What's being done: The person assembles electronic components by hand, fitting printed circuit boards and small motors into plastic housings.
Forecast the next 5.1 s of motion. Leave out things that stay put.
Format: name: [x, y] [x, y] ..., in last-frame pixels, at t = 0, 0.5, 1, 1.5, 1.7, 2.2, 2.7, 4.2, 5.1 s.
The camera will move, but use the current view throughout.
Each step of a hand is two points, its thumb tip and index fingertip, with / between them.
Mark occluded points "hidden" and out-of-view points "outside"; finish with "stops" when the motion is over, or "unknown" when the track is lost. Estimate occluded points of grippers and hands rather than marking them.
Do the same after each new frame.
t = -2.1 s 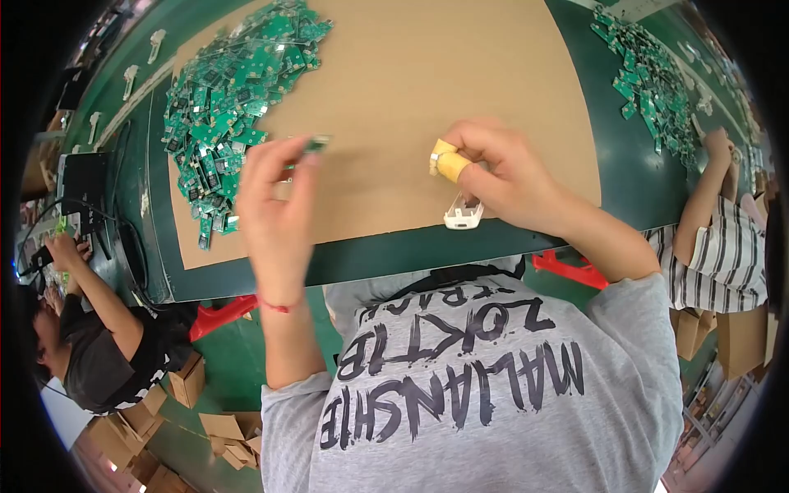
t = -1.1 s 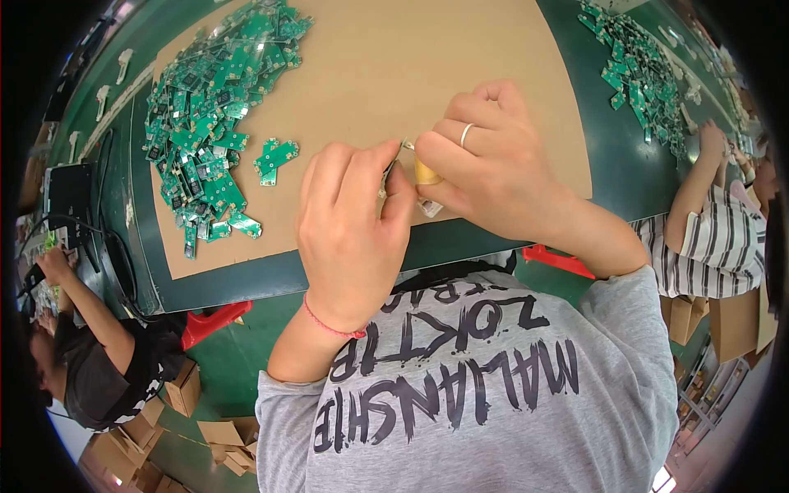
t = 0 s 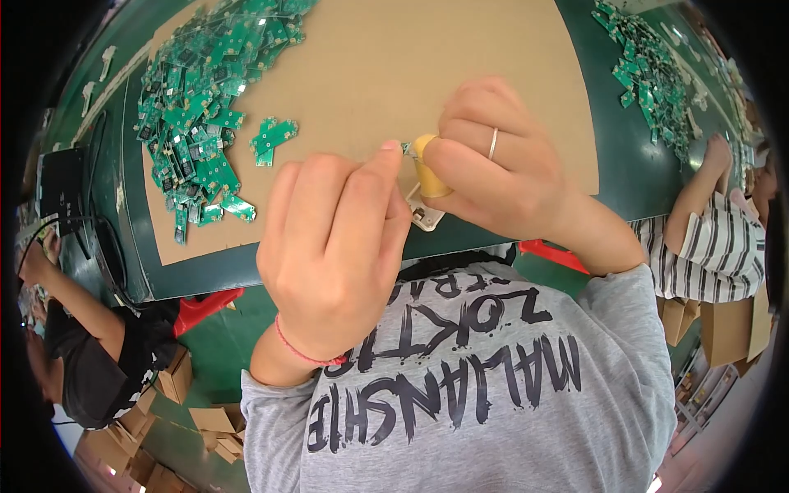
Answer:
white fan housing with motor: [425, 213] [430, 224] [412, 184] [423, 196] [419, 225] [440, 202] [426, 145] outside hidden
small green circuit board: [406, 149] [410, 151] [393, 153] [403, 151] [398, 192] [426, 184] [451, 178] outside hidden
left hand: [369, 190]/[386, 153] [374, 193]/[392, 153] [379, 175]/[392, 143] [417, 169]/[441, 179] [440, 178]/[458, 192] [416, 138]/[465, 127] [412, 151]/[385, 81] [337, 79]/[264, 44] [318, 98]/[298, 43]
right hand: [423, 192]/[435, 167] [425, 193]/[448, 164] [427, 183]/[433, 157] [432, 177]/[435, 154] [436, 214]/[431, 183] [485, 176]/[467, 150] [463, 146]/[448, 126] outside [400, 21]/outside

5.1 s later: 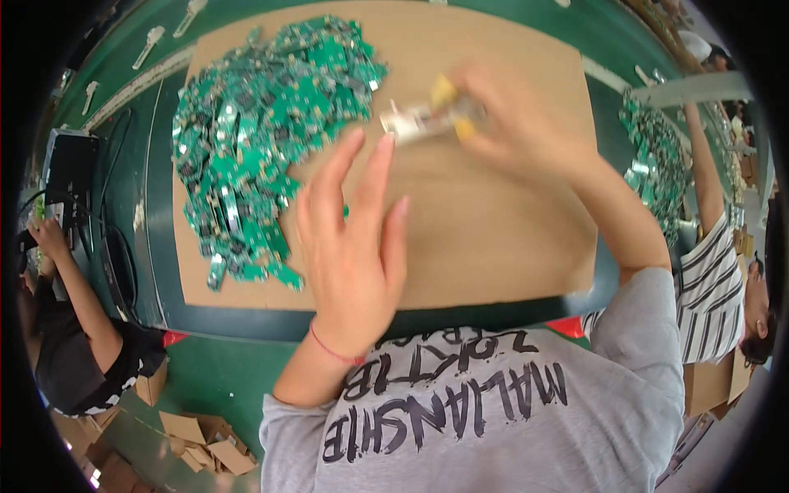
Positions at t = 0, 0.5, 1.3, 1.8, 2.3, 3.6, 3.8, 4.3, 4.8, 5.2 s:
white fan housing with motor: [425, 120] [455, 271] [430, 270] [476, 309] [483, 323] [449, 308] [456, 282] [452, 291] [439, 250] [450, 251]
small green circuit board: [343, 218] [343, 218] [355, 258] [438, 260] [460, 274] [453, 257] [456, 258] [467, 279] [507, 293] [463, 277]
left hand: [391, 200]/[388, 143] [446, 267]/[454, 244] [359, 257]/[363, 235] [441, 268]/[438, 255] [458, 270]/[472, 263] [438, 268]/[459, 254] [447, 265]/[450, 237] [444, 252]/[472, 248] [440, 251]/[439, 202] [451, 256]/[460, 201]
right hand: [468, 126]/[453, 101] [462, 269]/[465, 254] [456, 279]/[451, 270] [478, 283]/[470, 278] [490, 290]/[476, 297] [482, 282]/[473, 283] [485, 259]/[492, 239] [493, 285]/[499, 282] [501, 280]/[485, 277] [483, 264]/[476, 245]

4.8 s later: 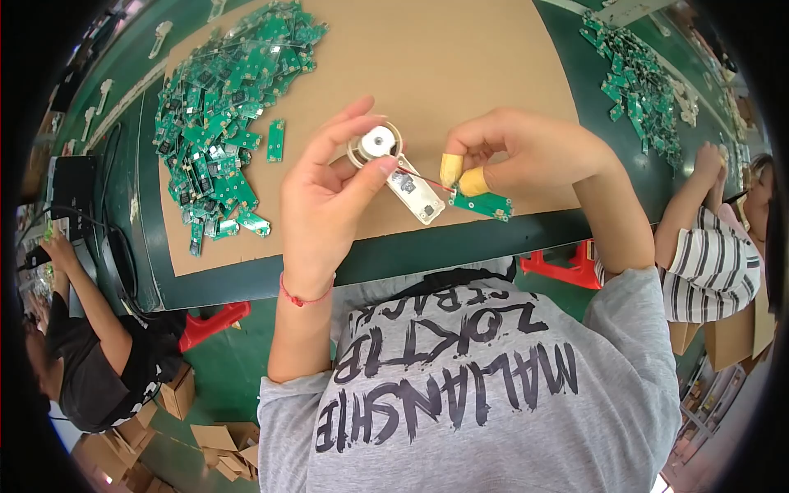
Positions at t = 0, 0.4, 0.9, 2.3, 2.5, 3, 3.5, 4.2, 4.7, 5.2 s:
white fan housing with motor: [397, 170] [404, 164] [403, 153] [370, 126] outside outside stops
white fan housing with motor: hidden hidden hidden hidden outside outside [278, 41] [399, 187] [403, 208] [415, 207]
small green circuit board: [482, 203] [421, 187] [420, 185] [384, 149] [381, 5] outside hidden hidden hidden hidden
small green circuit board: [275, 141] [275, 141] [275, 141] [275, 141] [275, 141] [275, 141] [275, 141] [275, 141] [284, 128] [337, 145]
left hand: [386, 158]/[376, 112] [399, 162]/[390, 101] [397, 151]/[392, 95] [386, 121]/[288, 66] [328, 117]/[245, 79] [329, 140]/[300, 88] [301, 130]/[285, 95] [372, 181]/[373, 181] [282, 141]/[272, 117] [322, 158]/[319, 117]
right hand: [469, 187]/[451, 187] [433, 161]/[421, 144] [425, 170]/[422, 148] [379, 128]/[374, 144] outside/[362, 10] outside [329, 35]/[307, 21] [416, 195]/[403, 174] [419, 187]/[405, 177] [424, 172]/[411, 174]

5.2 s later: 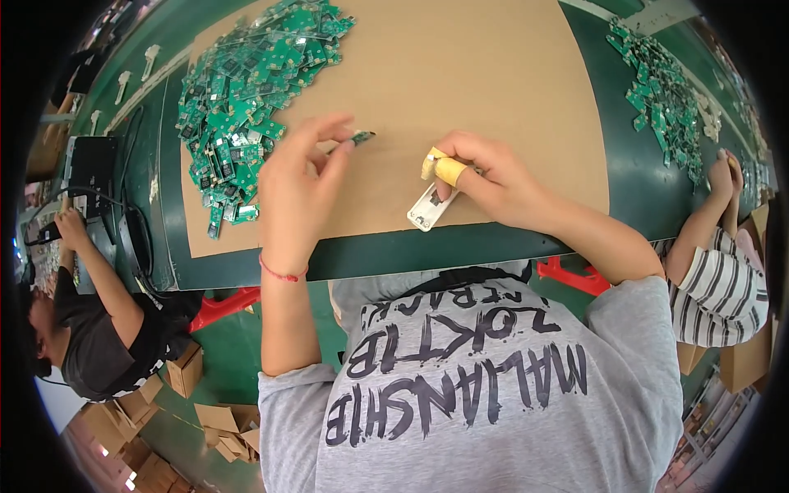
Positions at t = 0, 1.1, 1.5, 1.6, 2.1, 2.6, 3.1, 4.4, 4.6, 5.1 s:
white fan housing with motor: [432, 206] [499, 261] [486, 261] [478, 261] [435, 190] [453, 184] [412, 170] [437, 129] [404, 43] outside
small green circuit board: [357, 139] [445, 173] [443, 174] [439, 178] [414, 152] [436, 134] [493, 158] [442, 175] [429, 94] [339, 13]
left hand: [342, 151]/[340, 111] [423, 170]/[445, 151] [420, 171]/[443, 153] [418, 175]/[440, 155] [401, 162]/[351, 96] [406, 171]/[387, 137] [397, 146]/[395, 103] [432, 136]/[391, 83] [418, 90]/[338, 54] [369, 123]/[352, 83]
right hand: [443, 171]/[430, 173] [466, 182]/[444, 213] [464, 182]/[442, 213] [461, 181]/[440, 212] [447, 171]/[440, 157] [456, 158]/[462, 143] [481, 146]/[467, 134] [436, 160]/[436, 158] [425, 73]/[422, 97] outside

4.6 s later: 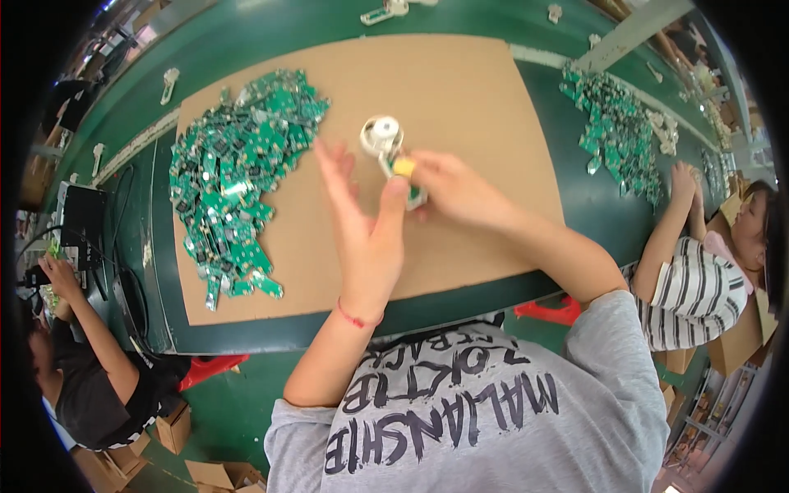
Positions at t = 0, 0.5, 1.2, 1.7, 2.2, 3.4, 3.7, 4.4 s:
white fan housing with motor: [391, 155] [284, 17] [168, 89] stops
white fan housing with motor: hidden [404, 1] [447, 25] [378, 158] [415, 258] [479, 302] [488, 305] [493, 316]
small green circuit board: [409, 187] [332, 109] [246, 35] hidden hidden hidden hidden hidden
small green circuit board: hidden hidden hidden hidden [255, 261] [420, 251] [421, 255] [426, 272]
left hand: [399, 182]/[329, 144] [358, 211]/[341, 170] [389, 209]/[390, 184] [357, 205]/[350, 183] [380, 250]/[364, 229] [407, 248]/[410, 242] [411, 259]/[416, 263] [411, 279]/[425, 286]
right hand: [403, 157]/[401, 178] [308, 31]/[320, 34] [454, 15]/[448, 6] [413, 147]/[394, 132] [414, 241]/[408, 226] [441, 247]/[420, 264] [445, 242]/[432, 287] [440, 265]/[431, 305]

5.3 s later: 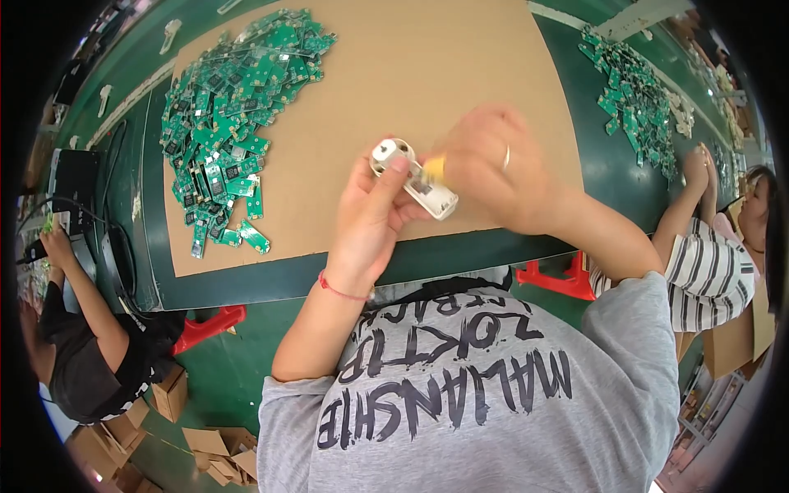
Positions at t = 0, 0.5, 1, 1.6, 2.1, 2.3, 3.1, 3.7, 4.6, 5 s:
white fan housing with motor: [412, 177] [416, 176] [412, 158] outside outside outside hidden hidden hidden hidden
white fan housing with motor: hidden hidden hidden outside outside outside [421, 190] [448, 196] [431, 235] [441, 239]
small green circuit board: [436, 193] [438, 193] [425, 187] outside outside outside hidden hidden hidden hidden
small green circuit board: [254, 237] [254, 237] [254, 237] [254, 237] [254, 237] [254, 237] [254, 237] [254, 237] [248, 224] [424, 264]
left hand: [391, 154]/[404, 144] [410, 174]/[381, 115] [396, 158]/[373, 105] [375, 129]/[315, 83] [391, 141]/[379, 101] [404, 143]/[403, 109] [398, 204]/[391, 192] [399, 202]/[398, 199] [260, 232]/[234, 216] [406, 272]/[409, 259]
right hand: [450, 175]/[451, 164] [437, 170]/[422, 152] [433, 175]/[431, 149] outside/[393, 15] outside outside [450, 200]/[434, 178] [446, 201]/[439, 176] [446, 214]/[429, 206] [454, 225]/[444, 216]

